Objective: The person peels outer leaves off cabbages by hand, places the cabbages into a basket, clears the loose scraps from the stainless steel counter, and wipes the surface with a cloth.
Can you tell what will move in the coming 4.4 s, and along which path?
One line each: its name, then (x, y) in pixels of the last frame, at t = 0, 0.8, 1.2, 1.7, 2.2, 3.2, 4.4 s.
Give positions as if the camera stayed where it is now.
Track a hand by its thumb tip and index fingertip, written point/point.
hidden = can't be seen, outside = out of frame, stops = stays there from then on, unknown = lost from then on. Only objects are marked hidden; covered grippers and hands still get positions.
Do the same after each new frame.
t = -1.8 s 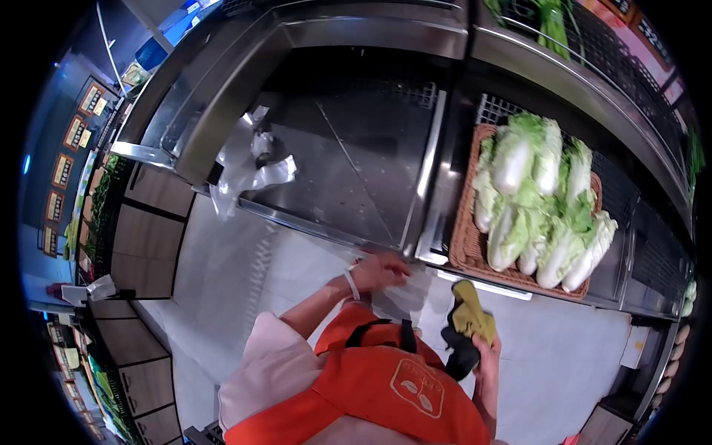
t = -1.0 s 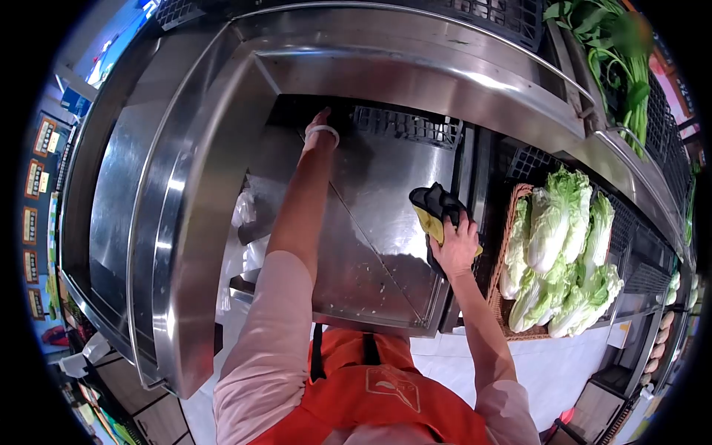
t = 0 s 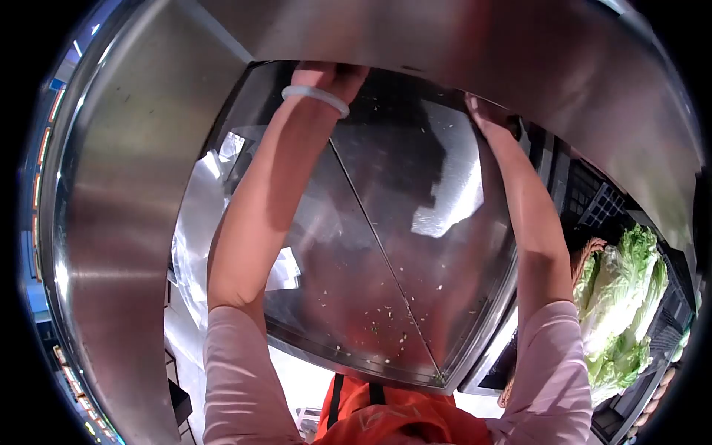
yellow and black cloth: hidden hidden hidden (370, 170) (328, 307) (384, 274) hidden
yellow cloth with black trim: hidden hidden hidden (408, 164) (395, 271) (426, 296) hidden
clear plastic bags: (206, 222) (206, 222) (206, 222) (206, 222) (206, 222) (251, 258) outside
black plastic grid panel: hidden hidden hidden (407, 104) (441, 122) (518, 219) (518, 219)
left hand: (331, 24)/(340, 24) (306, 75)/(313, 68) (290, 137)/(294, 130) (288, 71)/(309, 62) (341, 96)/(352, 90) (210, 223)/(180, 225) (205, 423)/(217, 412)
right hand: (465, 98)/(467, 86) (409, 82)/(403, 68) (344, 104)/(337, 97) (396, 152)/(391, 144) (366, 297)/(342, 293) (417, 306)/(412, 289) (265, 209)/(260, 188)

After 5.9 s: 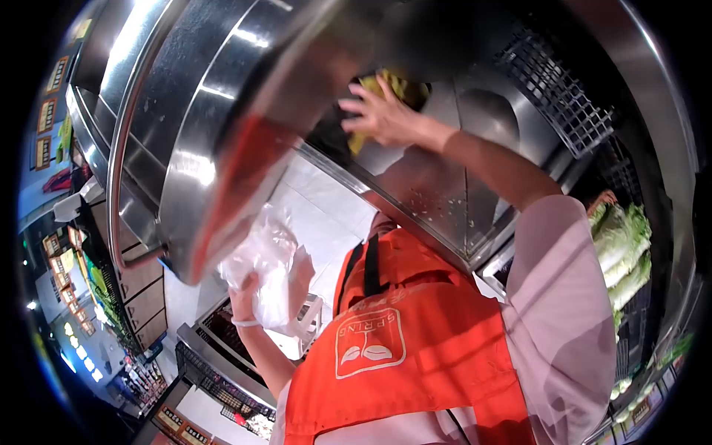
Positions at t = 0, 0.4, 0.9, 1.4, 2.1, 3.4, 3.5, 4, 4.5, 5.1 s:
yellow and black cloth: (332, 131) (442, 193) (437, 194) (489, 136) stops
yellow cloth with black trim: (389, 93) (473, 211) (452, 217) (534, 159) stops
clear plastic bags: (267, 265) (325, 167) (367, 109) (352, 118) stops
left hand: (256, 274)/(247, 259) (318, 189)/(308, 167) (387, 149)/(377, 127) (401, 185)/(406, 170) (414, 176)/(412, 172) (416, 193)/(416, 189) (416, 193)/(417, 188) (420, 190)/(420, 183) (413, 181)/(412, 177) (417, 187)/(416, 183)
right hand: (371, 135)/(350, 124) (482, 205)/(470, 196) (465, 217)/(460, 204) (478, 203)/(470, 188) (469, 239)/(461, 229) (469, 247)/(468, 245) (473, 245)/(472, 242) (447, 334)/(446, 333) (516, 291)/(515, 291) (497, 290)/(503, 276)

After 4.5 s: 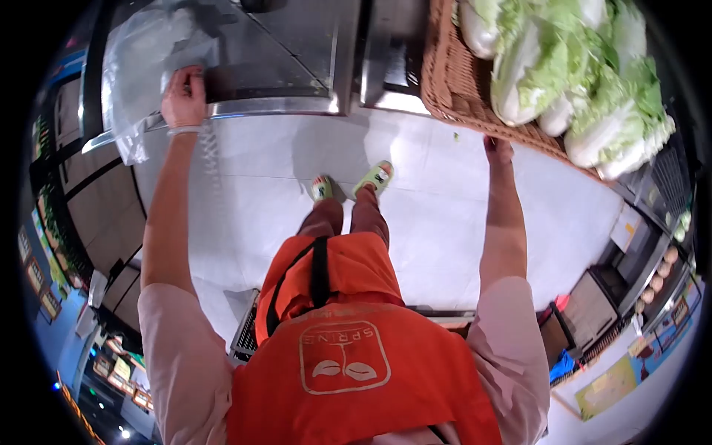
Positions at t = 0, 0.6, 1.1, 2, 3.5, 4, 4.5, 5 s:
yellow and black cloth: outside outside outside outside (304, 34) (293, 35) (340, 65) (325, 64)
right hand: (497, 129)/(497, 130) (346, 83)/(333, 55) outside outside (329, 95)/(317, 88) (335, 89)/(261, 73) (311, 94)/(296, 81) (321, 108)/(273, 80)

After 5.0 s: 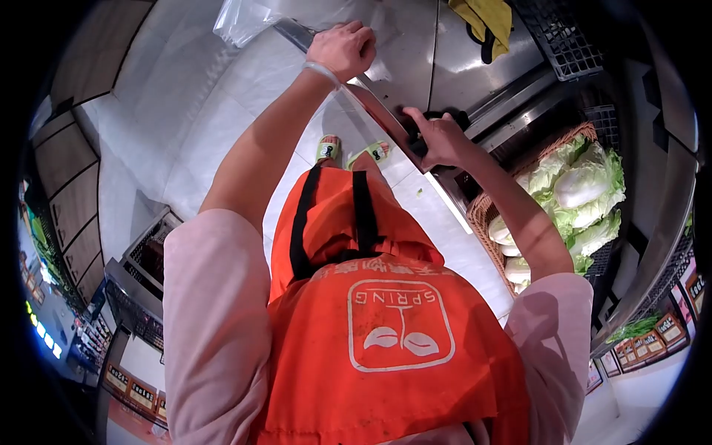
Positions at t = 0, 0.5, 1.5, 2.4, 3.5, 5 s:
yellow and black cloth: (436, 128) (430, 130) (428, 274) (455, 229) (424, 271) (370, 288)
left hand: (371, 44)/(367, 41) (370, 44)/(368, 41) (413, 112)/(410, 99) (426, 112)/(423, 105) (427, 147)/(431, 141) (432, 143)/(430, 140)
right hand: (421, 162)/(409, 112) (422, 157)/(411, 115) (436, 268)/(434, 260) (463, 227)/(467, 223) (423, 290)/(425, 282) (360, 302)/(363, 297)

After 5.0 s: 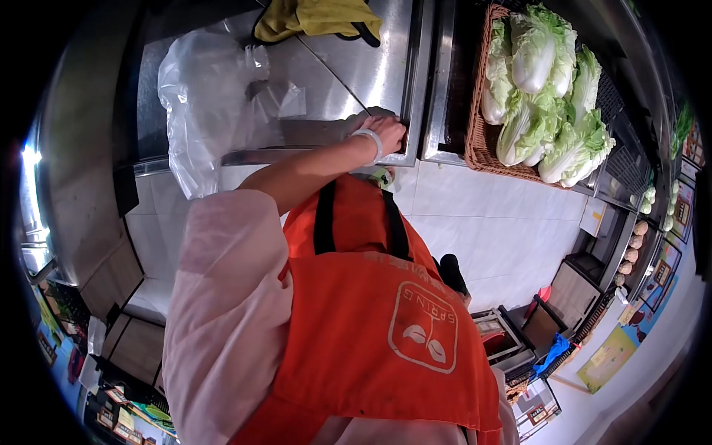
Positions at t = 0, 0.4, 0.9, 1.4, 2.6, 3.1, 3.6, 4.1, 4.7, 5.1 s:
yellow and black cloth: (452, 274) (447, 276) (441, 282) (464, 272) (523, 177) (382, 44) (386, 137) (403, 156) (469, 207) (400, 154)
left hand: (397, 141)/(394, 139) (389, 120)/(388, 118) (396, 146)/(396, 145) (422, 192)/(418, 201) (395, 189)/(401, 187) (298, 125)/(295, 110) (278, 109)/(272, 100) (273, 108)/(271, 105) (275, 111)/(274, 106) (278, 114)/(277, 110)
right hand: (452, 290)/(452, 284) (447, 295)/(447, 289) (442, 300)/(444, 294) (470, 289)/(470, 282) (551, 184)/(546, 167) (386, 89)/(382, 46) (390, 154)/(383, 136) (399, 167)/(397, 155) (476, 206)/(470, 195) (415, 172)/(402, 155)

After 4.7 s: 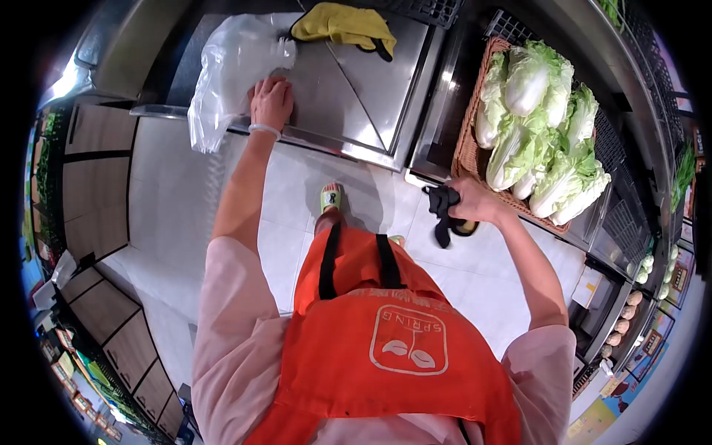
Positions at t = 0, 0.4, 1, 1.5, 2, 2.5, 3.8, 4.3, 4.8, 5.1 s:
yellow and black cloth: (447, 211) (389, 154) (397, 117) (438, 247) (513, 271) (507, 290) (362, 106) (369, 112) (373, 102) (377, 88)
yellow cloth with black trim: (345, 27) (345, 27) (345, 27) (345, 27) (345, 27) (345, 27) (345, 27) (322, 21) (228, 60) (228, 60)
clear plastic bags: (236, 72) (236, 72) (236, 72) (236, 72) (236, 72) (236, 72) (238, 83) (224, 102) (224, 116) (233, 116)
left hand: (288, 89)/(289, 86) (290, 90)/(290, 85) (284, 88)/(285, 81) (326, 150)/(329, 145) (469, 236)/(464, 225) (487, 257)/(482, 250) (196, 85)/(194, 82) (187, 107)/(175, 104) (214, 86)/(184, 82) (220, 97)/(180, 91)
right hand: (454, 208)/(450, 198) (400, 172)/(390, 153) (387, 123)/(392, 116) (436, 242)/(437, 237) (518, 279)/(517, 271) (513, 294)/(513, 285) (354, 121)/(366, 98) (341, 25)/(343, 13) (325, 99)/(338, 58) (362, 64)/(391, 43)

